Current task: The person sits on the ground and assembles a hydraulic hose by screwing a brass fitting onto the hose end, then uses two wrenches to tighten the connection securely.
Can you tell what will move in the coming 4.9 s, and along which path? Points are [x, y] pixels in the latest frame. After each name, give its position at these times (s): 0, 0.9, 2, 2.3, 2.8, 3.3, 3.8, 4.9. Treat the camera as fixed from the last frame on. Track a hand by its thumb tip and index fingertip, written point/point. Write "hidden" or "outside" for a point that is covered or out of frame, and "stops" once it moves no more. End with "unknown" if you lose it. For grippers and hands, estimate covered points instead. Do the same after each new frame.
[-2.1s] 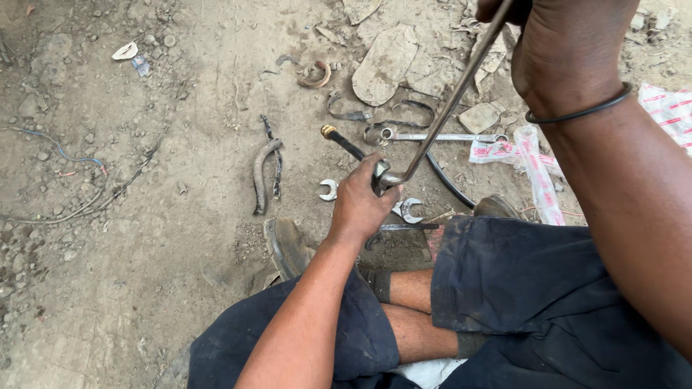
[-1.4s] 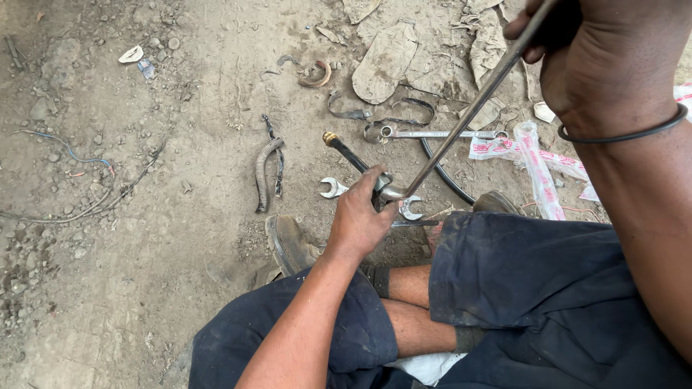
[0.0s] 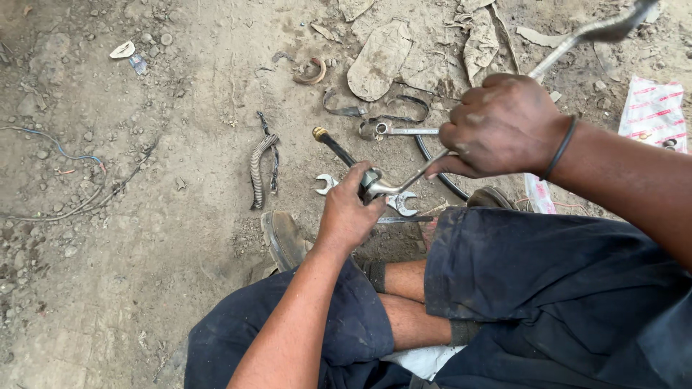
long offset ring wrench: [487, 124] [468, 132] [408, 192] [401, 194] [419, 189] [448, 173] [436, 169] [421, 165]
black hose with brass fitting: [345, 156] [320, 158] [313, 149] [308, 158] [308, 161] [312, 162] [307, 160] [295, 159]
dark steel wrench: hidden [354, 223] [345, 211] [344, 221] [344, 228] [345, 227] [344, 227] [337, 219]
left hand: [384, 203]/[369, 165] [365, 172]/[352, 180] [345, 167]/[340, 172] [342, 175]/[338, 179] [340, 177]/[335, 182] [344, 179]/[339, 184] [344, 179]/[341, 184] [325, 175]/[321, 182]
right hand: [436, 170]/[480, 139] [408, 183]/[453, 156] [388, 199]/[396, 192] [376, 210]/[379, 193] [384, 218]/[401, 202] [375, 221]/[416, 207] [375, 210]/[409, 192] [407, 159]/[439, 169]

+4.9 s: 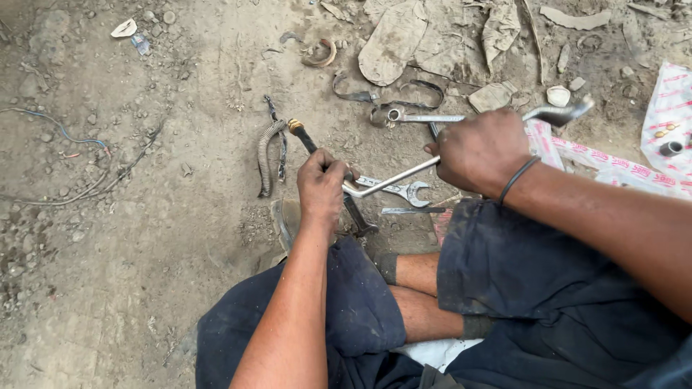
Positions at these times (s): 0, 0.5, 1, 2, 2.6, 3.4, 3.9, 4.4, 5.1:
long offset ring wrench: [446, 156] [429, 179] [422, 184] [425, 194] [465, 136] [452, 114] [455, 130] [450, 112] [420, 152]
left hand: [342, 164]/[338, 171] [347, 163]/[343, 167] [351, 157]/[350, 167] [346, 165]/[349, 169] [356, 164]/[358, 168] [359, 163]/[360, 169] [354, 163]/[355, 169] [345, 165]/[339, 169] [340, 150]/[329, 135]
right hand: [431, 149]/[464, 160] [426, 168]/[442, 179] [411, 204]/[422, 190] [399, 215]/[416, 195] [408, 203]/[462, 175] [402, 199]/[455, 162] [400, 194]/[456, 165] [456, 143]/[500, 105] [445, 156]/[445, 136]

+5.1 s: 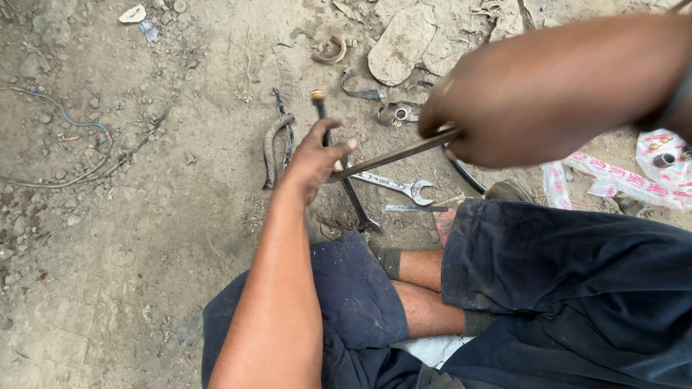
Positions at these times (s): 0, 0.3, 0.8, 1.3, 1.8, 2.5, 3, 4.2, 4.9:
long offset ring wrench: [443, 138] [450, 130] [488, 128] [487, 123] [509, 145] [486, 121] [476, 157] [391, 189] [362, 237]
black hose with brass fitting: [324, 125] [323, 123] [344, 133] [365, 152] [368, 148] [352, 143] [335, 141] [339, 140] [335, 136]
dark steel wrench: [353, 199] [353, 198] [362, 204] [366, 210] [371, 212] [366, 208] [359, 207] [346, 203] [336, 193]
left hand: [353, 143]/[341, 128] [345, 140]/[348, 146] [359, 155]/[367, 154] [369, 149]/[376, 172] [387, 167]/[379, 180] [373, 166]/[362, 171] [357, 161]/[349, 164] [339, 155]/[336, 160] [328, 137]/[321, 157]
right hand: [470, 141]/[467, 125] [495, 133]/[485, 123] [532, 122]/[540, 112] [544, 102]/[559, 96] [548, 143]/[586, 135] [512, 121]/[573, 109] [501, 155]/[526, 156] [397, 221]/[399, 210] [366, 264]/[377, 246]

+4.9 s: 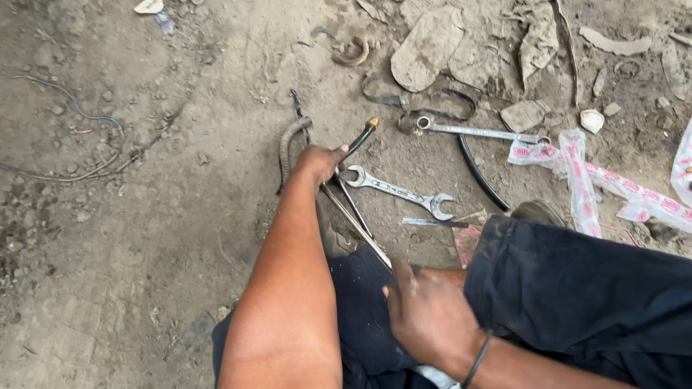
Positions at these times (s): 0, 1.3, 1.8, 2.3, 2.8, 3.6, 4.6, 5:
long offset ring wrench: [384, 260] [386, 255] [395, 250] [418, 219] [420, 201] [435, 177] [416, 190] [375, 177]
black hose with brass fitting: [355, 145] [359, 150] [364, 151] [370, 150] [378, 135] [359, 151] stops
dark steel wrench: [353, 204] [355, 205] [361, 212] stops
left hand: [348, 146]/[338, 166] [345, 160]/[350, 167] [349, 161]/[356, 163] [356, 163]/[355, 168] [358, 163]/[357, 167] [345, 158]/[349, 168] [354, 168]/[356, 174] [354, 168]/[359, 169]
right hand: [388, 291]/[399, 271] [384, 258]/[388, 244] [399, 255]/[403, 244] [414, 215]/[425, 223] [409, 199]/[435, 201] [467, 198]/[453, 158] [418, 206]/[442, 192] [364, 201]/[390, 183]

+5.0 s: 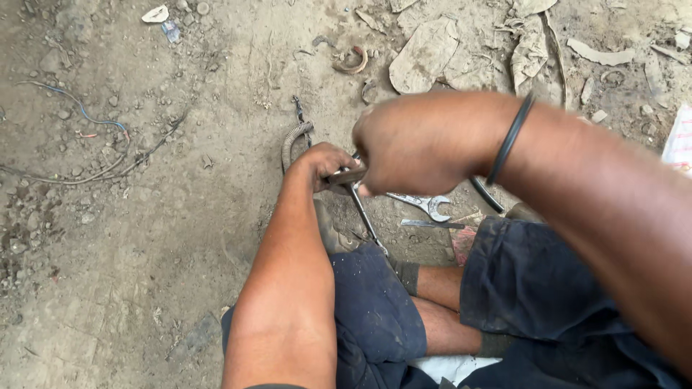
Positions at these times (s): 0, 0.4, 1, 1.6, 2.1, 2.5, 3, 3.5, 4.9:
long offset ring wrench: [378, 171] [377, 204] [386, 262] [385, 248] [380, 253] [396, 255] [405, 214] [397, 186] [373, 213]
black hose with brass fitting: [360, 148] [359, 146] [368, 141] [363, 144] [368, 151] [372, 153] [377, 151] hidden hidden
dark steel wrench: [363, 214] [354, 205] [358, 209] [354, 200] [357, 209] [361, 212] [366, 220] [365, 219] [374, 244]
right hand: [368, 193]/[393, 177] [370, 227]/[376, 201] [389, 312]/[389, 274] [378, 256]/[383, 233] [379, 262]/[384, 249] [393, 255]/[389, 236] [398, 215]/[403, 217] [379, 193]/[392, 199] [371, 214]/[412, 201]

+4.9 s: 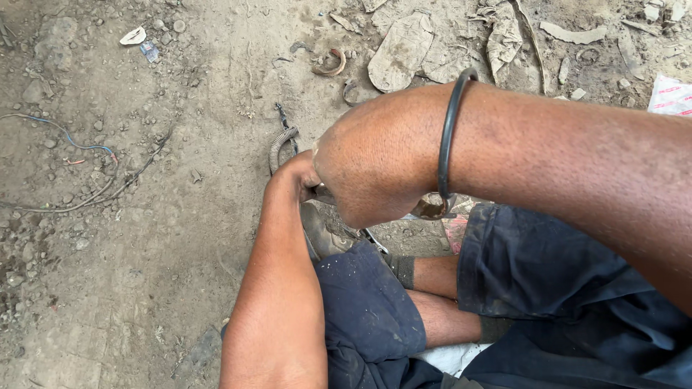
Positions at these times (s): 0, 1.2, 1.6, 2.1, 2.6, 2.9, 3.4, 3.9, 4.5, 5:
long offset ring wrench: [362, 200] [363, 154] [339, 178] [396, 248] [380, 244] [381, 254] [385, 257] [387, 256] [400, 263] [406, 257]
black hose with brass fitting: hidden hidden hidden [354, 145] [349, 148] [355, 157] [370, 155] [382, 149] [402, 146] [418, 143]
dark steel wrench: [371, 237] [360, 214] [354, 208] [348, 201] [345, 204] [354, 213] [363, 215] [370, 210] [379, 206] [392, 193]
left hand: [353, 169]/[350, 156] [347, 156]/[346, 166] [345, 157]/[343, 164] [345, 165]/[332, 172] [333, 165]/[339, 172] [342, 175]/[347, 182] [355, 172]/[358, 180] [364, 157]/[367, 168] [381, 156]/[380, 162] [385, 143]/[384, 159]
right hand: [360, 201]/[400, 185] [340, 121]/[361, 104] [347, 161]/[345, 154] [412, 278]/[407, 260] [375, 250]/[375, 233] [380, 264]/[387, 248] [391, 269]/[395, 255] [387, 264]/[392, 242] [373, 208]/[381, 203] [381, 199]/[389, 209]

